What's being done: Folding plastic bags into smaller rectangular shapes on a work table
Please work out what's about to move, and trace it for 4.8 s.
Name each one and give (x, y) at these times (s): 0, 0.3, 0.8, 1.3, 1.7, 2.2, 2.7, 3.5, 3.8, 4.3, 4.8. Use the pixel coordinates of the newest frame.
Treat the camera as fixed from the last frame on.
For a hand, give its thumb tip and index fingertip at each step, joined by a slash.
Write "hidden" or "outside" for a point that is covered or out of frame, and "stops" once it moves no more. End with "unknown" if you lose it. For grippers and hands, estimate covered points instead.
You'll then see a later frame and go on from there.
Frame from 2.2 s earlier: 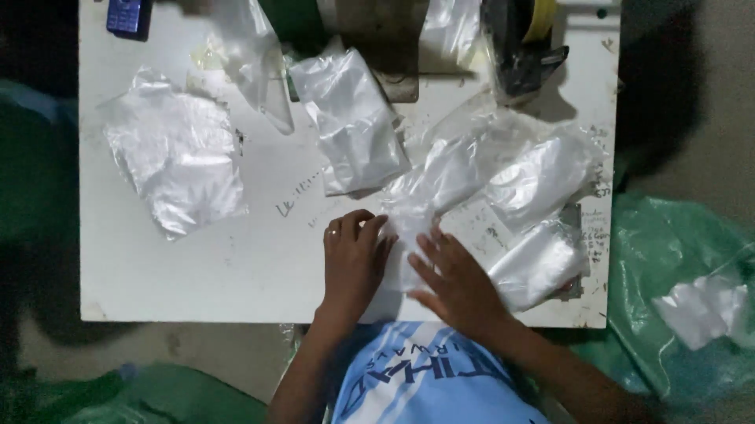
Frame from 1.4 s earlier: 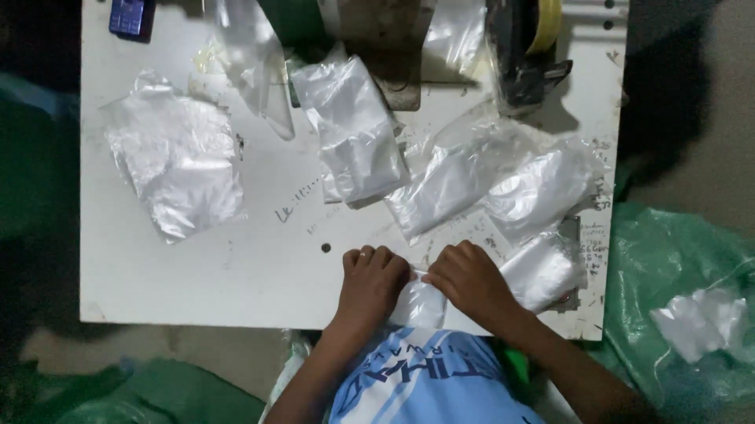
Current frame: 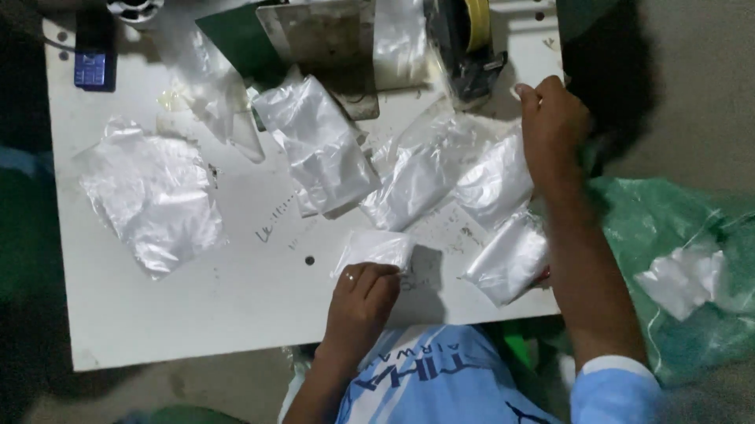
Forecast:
clear packet of folded plastic bags: (375, 257) (390, 252) (401, 272) (350, 173) (313, 113) (307, 121) stops
clear packet of folded plastic bags: (415, 179) (415, 179) (415, 179) (418, 181) (438, 197) (413, 248) (419, 269) (400, 287) (403, 288) (404, 291) (396, 242)
left hand: (395, 278)/(395, 281) (408, 273)/(412, 276) (368, 243)/(366, 240) (350, 174)/(318, 172) (327, 131)/(289, 113) (410, 242)/(406, 221) (411, 260)/(411, 251) (388, 271)/(385, 265) (392, 279)/(388, 272) (386, 265)/(382, 263) (407, 263)/(398, 269)
right hand: (521, 86)/(536, 101) (467, 217)/(464, 230) (397, 251)/(402, 252) (426, 173)/(449, 156) (492, 162)/(483, 166) (420, 243)/(424, 217) (423, 293)/(448, 228) (406, 280)/(406, 265) (408, 275)/(405, 263) (407, 264)/(409, 260) (507, 28)/(504, 59)

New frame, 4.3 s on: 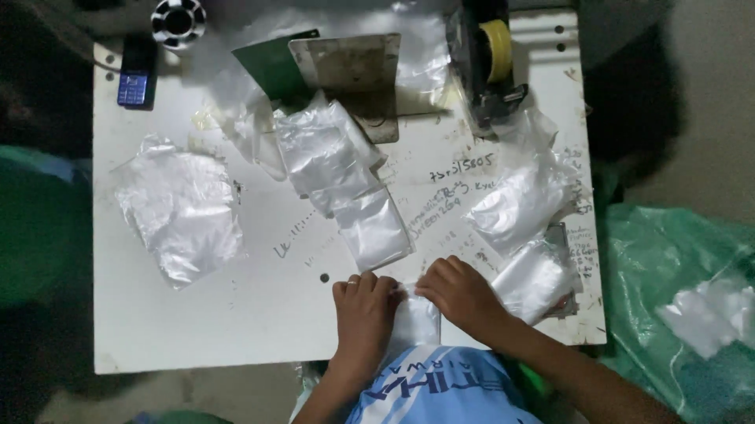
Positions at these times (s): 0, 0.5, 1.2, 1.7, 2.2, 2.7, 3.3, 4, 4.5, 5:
clear packet of folded plastic bags: (414, 318) (402, 268) (414, 253) (450, 282) (428, 176) stops
bunch of translucent plastic bags: hidden hidden (227, 85) (227, 85) (212, 77) (142, 51) (337, 264) (348, 252) stops
bunch of translucent plastic bags: (422, 57) (422, 57) (422, 57) (422, 57) (416, 54) outside (451, 246) (425, 302) (442, 276) (437, 281)
clear plastic bag: hidden hidden hidden hidden hidden hidden hidden hidden (195, 227) (217, 231)
left hand: (396, 291)/(392, 290) (417, 295)/(407, 303) (423, 280)/(420, 286) (428, 254)/(419, 254) (201, 64)/(224, 96) (176, 104)/(146, 97) (313, 251)/(254, 215) (364, 327)/(359, 304) (219, 253)/(214, 260) (246, 262)/(246, 260)
right hand: (417, 291)/(420, 286) (513, 65)/(511, 91) (547, 136)/(549, 132) (444, 244)/(456, 234) (419, 50)/(422, 67) (437, 18)/outside (516, 278)/(500, 249) (437, 304)/(433, 292) (419, 304)/(424, 272) (422, 296)/(424, 278)

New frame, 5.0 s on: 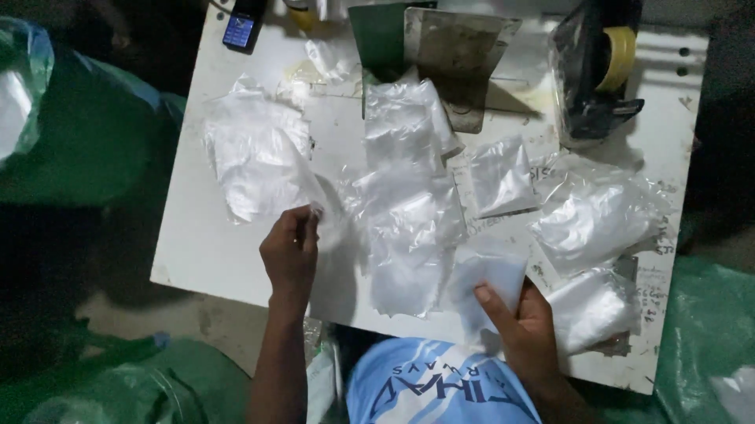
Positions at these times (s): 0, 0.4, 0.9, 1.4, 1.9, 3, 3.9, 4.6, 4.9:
bunch of translucent plastic bags: (409, 236) (409, 236) (409, 236) (409, 236) (411, 239) (409, 235) (424, 312) (497, 247) (425, 292)
bunch of translucent plastic bags: (487, 283) (453, 300) (447, 331) (505, 297) (523, 278) stops
clear plastic bag: (283, 183) (388, 271) (431, 296) (467, 274) (523, 278) stops
left hand: (312, 216)/(312, 214) (380, 265)/(373, 263) (450, 283)/(450, 292) (528, 334)/(521, 326) (400, 209)/(396, 214) (419, 221)/(377, 216) (395, 302)/(395, 287) (397, 279)/(379, 250) (426, 287)/(427, 248)
right hand: (481, 290)/(483, 274) (455, 307)/(451, 264) (457, 316)/(447, 288) (495, 313)/(485, 279) (446, 317)/(436, 297) (418, 313)/(415, 290) (451, 326)/(444, 310) (505, 277)/(526, 267) (430, 312)/(443, 267)

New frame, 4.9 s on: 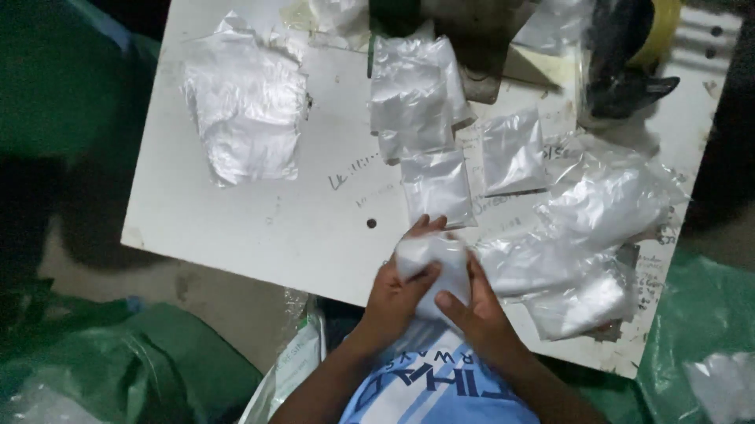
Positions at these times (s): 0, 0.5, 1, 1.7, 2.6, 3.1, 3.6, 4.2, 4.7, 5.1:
bunch of translucent plastic bags: (434, 271) (468, 281) (427, 274) (449, 301) (419, 270) (417, 287) (416, 284) (443, 265) (451, 262) (451, 266)
clear plastic bag: (250, 135) (267, 125) (402, 256) (424, 265) (422, 262) (419, 283) (419, 281) (455, 269) (464, 266) (462, 271)
left hand: (439, 266)/(439, 224) (256, 137)/(261, 161) (410, 251)/(410, 247) (421, 257)/(415, 251) (410, 251)/(407, 229) (406, 269)/(404, 261) (400, 259)/(393, 255) (433, 291)/(432, 288) (439, 289)/(439, 286) (441, 293)/(442, 287)
right hand: (439, 292)/(449, 244) (464, 281)/(468, 247) (428, 282)/(429, 269) (427, 261)/(436, 227) (417, 268)/(428, 227) (420, 270)/(423, 257) (416, 259)/(413, 238) (653, 65)/(659, 71) (691, 65)/(695, 70) (750, 58)/(747, 50)

